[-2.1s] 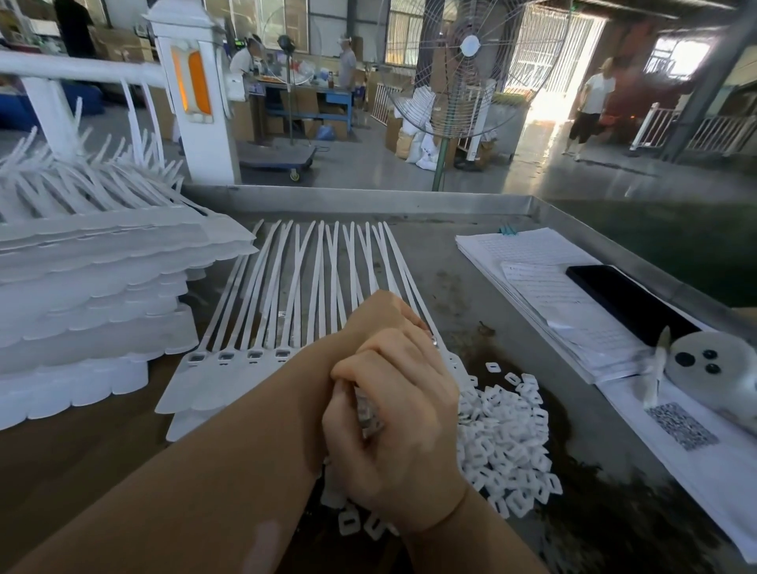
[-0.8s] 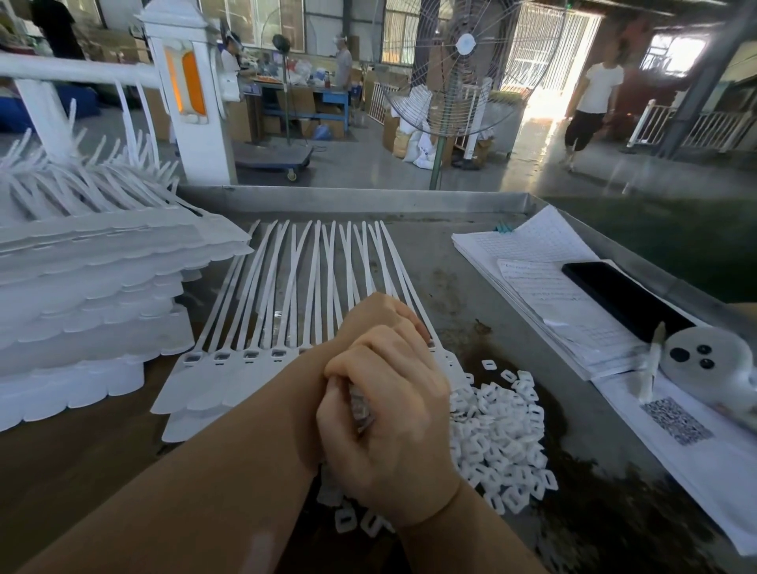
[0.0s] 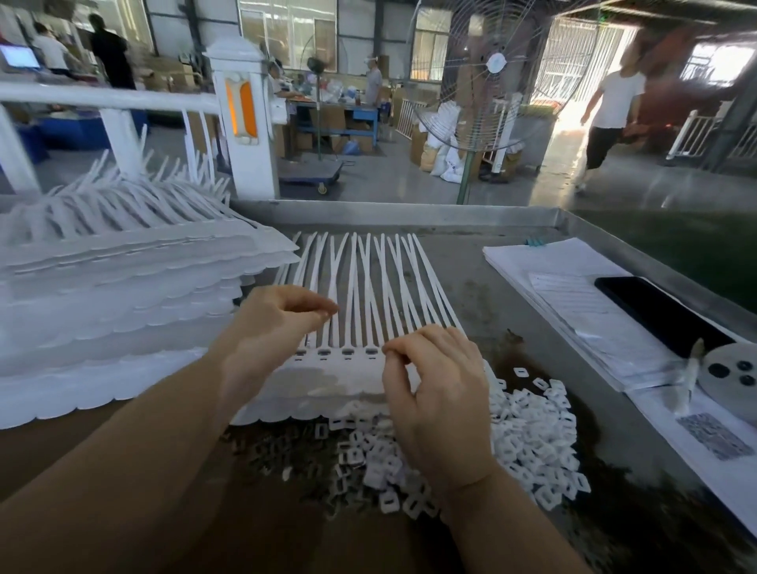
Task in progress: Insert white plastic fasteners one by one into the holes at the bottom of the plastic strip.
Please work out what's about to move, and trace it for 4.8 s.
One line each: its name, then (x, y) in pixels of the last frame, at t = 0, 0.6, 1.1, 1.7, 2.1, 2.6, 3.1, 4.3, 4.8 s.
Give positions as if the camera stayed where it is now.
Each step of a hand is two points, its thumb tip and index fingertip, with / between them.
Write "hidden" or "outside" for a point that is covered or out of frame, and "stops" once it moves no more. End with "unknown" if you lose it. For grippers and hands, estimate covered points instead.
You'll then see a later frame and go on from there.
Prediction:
left hand: (328, 308)/(344, 306) (250, 348)/(275, 346) (250, 361)/(282, 359) (292, 377)/(294, 354) (329, 376)/(337, 360) (343, 391)/(351, 376) (318, 369)/(332, 358) (263, 355)/(272, 338) (264, 352)/(271, 346)
right hand: (400, 345)/(389, 353) (392, 355)/(382, 356) (358, 407)/(362, 406) (361, 383)/(353, 367) (353, 378)/(347, 365) (337, 378)/(332, 373) (344, 376)/(339, 371) (365, 382)/(357, 377) (363, 384)/(356, 385)

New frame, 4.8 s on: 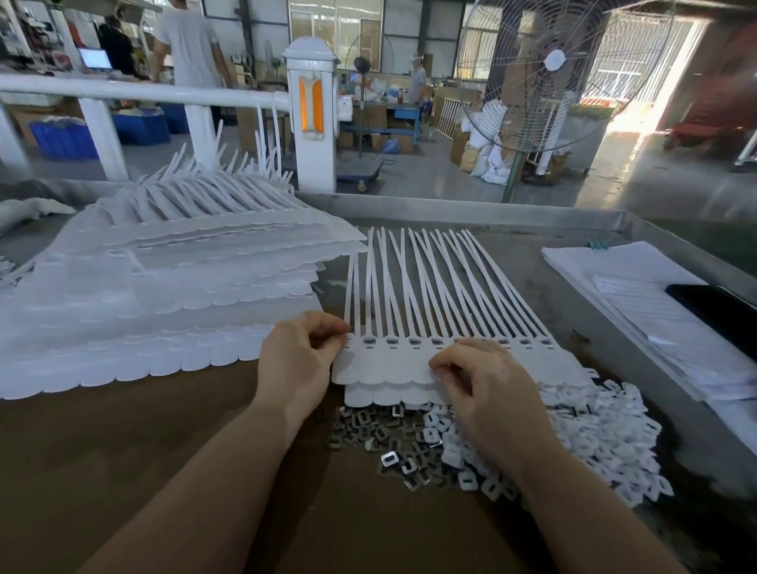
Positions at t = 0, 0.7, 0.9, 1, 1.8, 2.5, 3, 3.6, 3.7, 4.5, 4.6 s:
left hand: (343, 331)/(351, 325) (334, 325)/(345, 321) (335, 323)/(344, 317) (337, 323)/(344, 315) (356, 333)/(355, 333) (346, 339)/(349, 353) (443, 411)/(447, 409) (455, 437)/(466, 424) (456, 436)/(471, 426) (443, 396)/(456, 390) (434, 387)/(448, 378)

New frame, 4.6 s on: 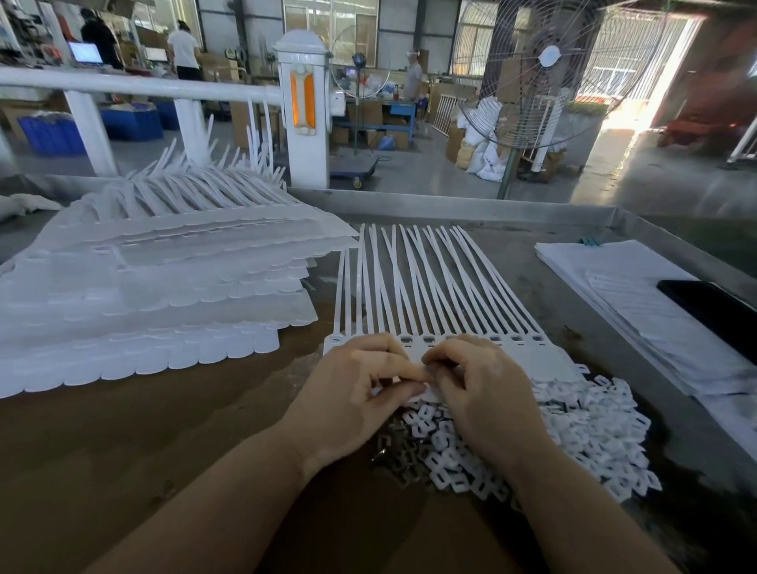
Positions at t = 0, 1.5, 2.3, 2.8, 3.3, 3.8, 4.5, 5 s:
small square fastener: (426, 383) (391, 348) (391, 347) (374, 336) (363, 333) (351, 324) (362, 311) (359, 326)
left hand: (424, 383)/(438, 374) (385, 349)/(397, 337) (385, 348)/(397, 335) (370, 336)/(375, 321) (359, 330)/(370, 323) (345, 323)/(355, 317) (360, 311)/(371, 300) (353, 327)/(360, 313)

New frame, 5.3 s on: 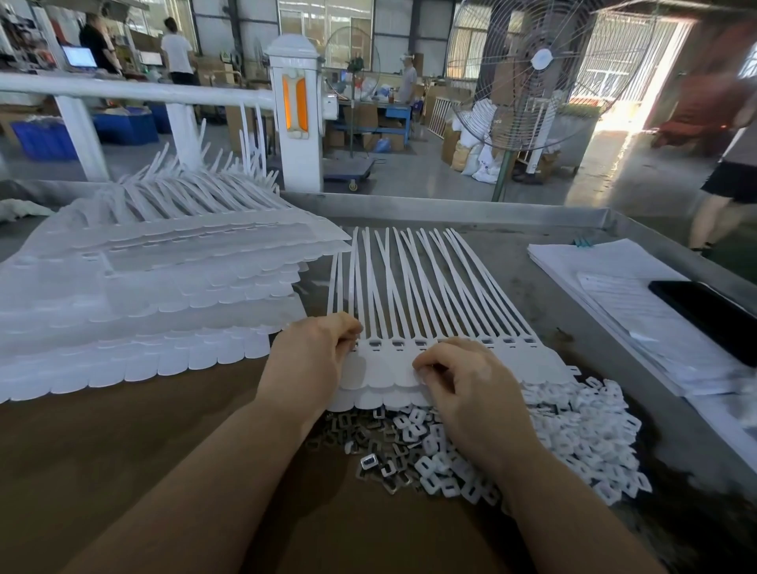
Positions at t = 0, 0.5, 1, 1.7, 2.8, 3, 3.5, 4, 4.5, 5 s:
left hand: (351, 329)/(361, 317) (347, 332)/(366, 316) (347, 332)/(364, 313) (340, 328)/(351, 312) (338, 328)/(349, 302) (336, 327)/(351, 307) (341, 323)/(353, 313) (339, 322)/(349, 316) (348, 324)/(350, 326) (346, 325)/(350, 328)

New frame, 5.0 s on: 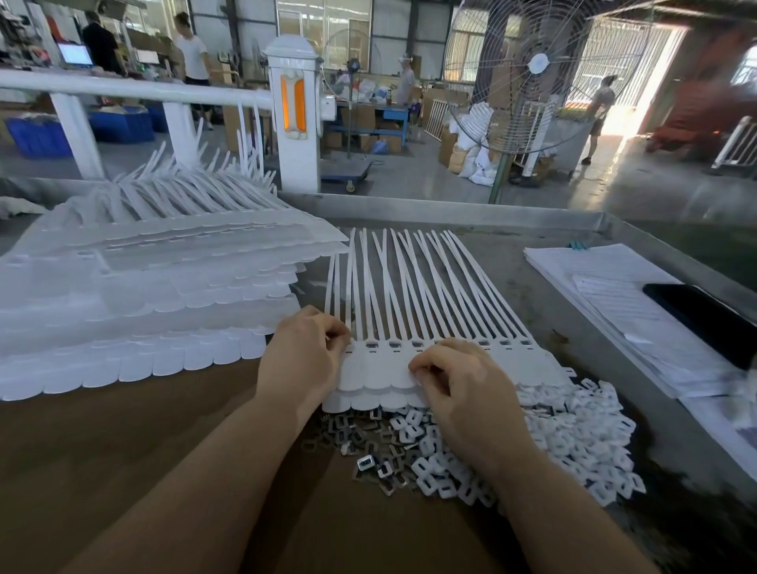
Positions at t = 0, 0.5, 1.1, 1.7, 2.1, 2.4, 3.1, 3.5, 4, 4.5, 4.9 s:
left hand: (344, 325)/(347, 328) (349, 332)/(357, 324) (338, 344)/(359, 330) (327, 333)/(347, 330) (335, 336)/(354, 330) (329, 337)/(357, 328) (367, 372)/(382, 378) (420, 412)/(444, 404) (418, 381)/(430, 385) (351, 326)/(366, 319) (364, 326)/(374, 319)

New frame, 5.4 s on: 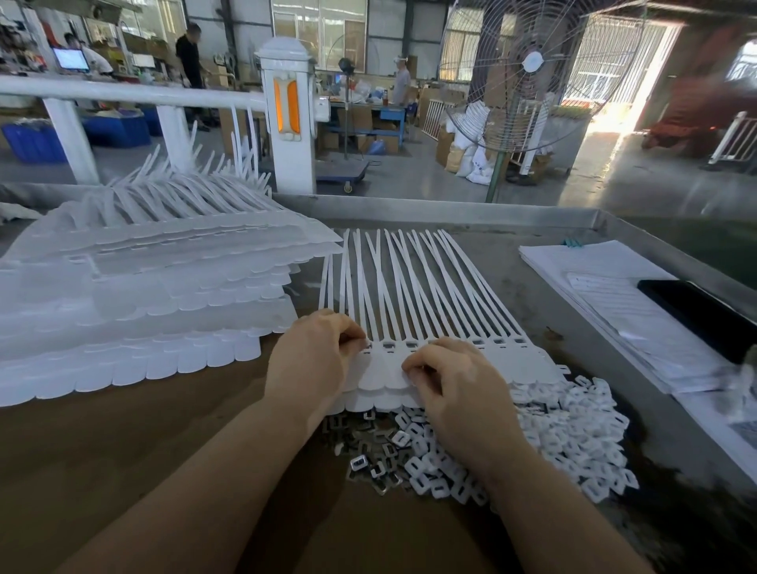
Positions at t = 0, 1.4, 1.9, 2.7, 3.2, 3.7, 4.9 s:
left hand: (363, 329)/(365, 326) (358, 324)/(366, 324) (360, 325)/(369, 325) (370, 333)/(378, 327) (372, 335)/(378, 336) (400, 368)/(404, 372) (439, 415)/(448, 413)
right hand: (411, 364)/(402, 368) (411, 365)/(401, 368) (409, 363)/(400, 365) (409, 363)/(400, 365) (410, 362)/(402, 368) (424, 351)/(404, 351) (430, 352)/(408, 350)

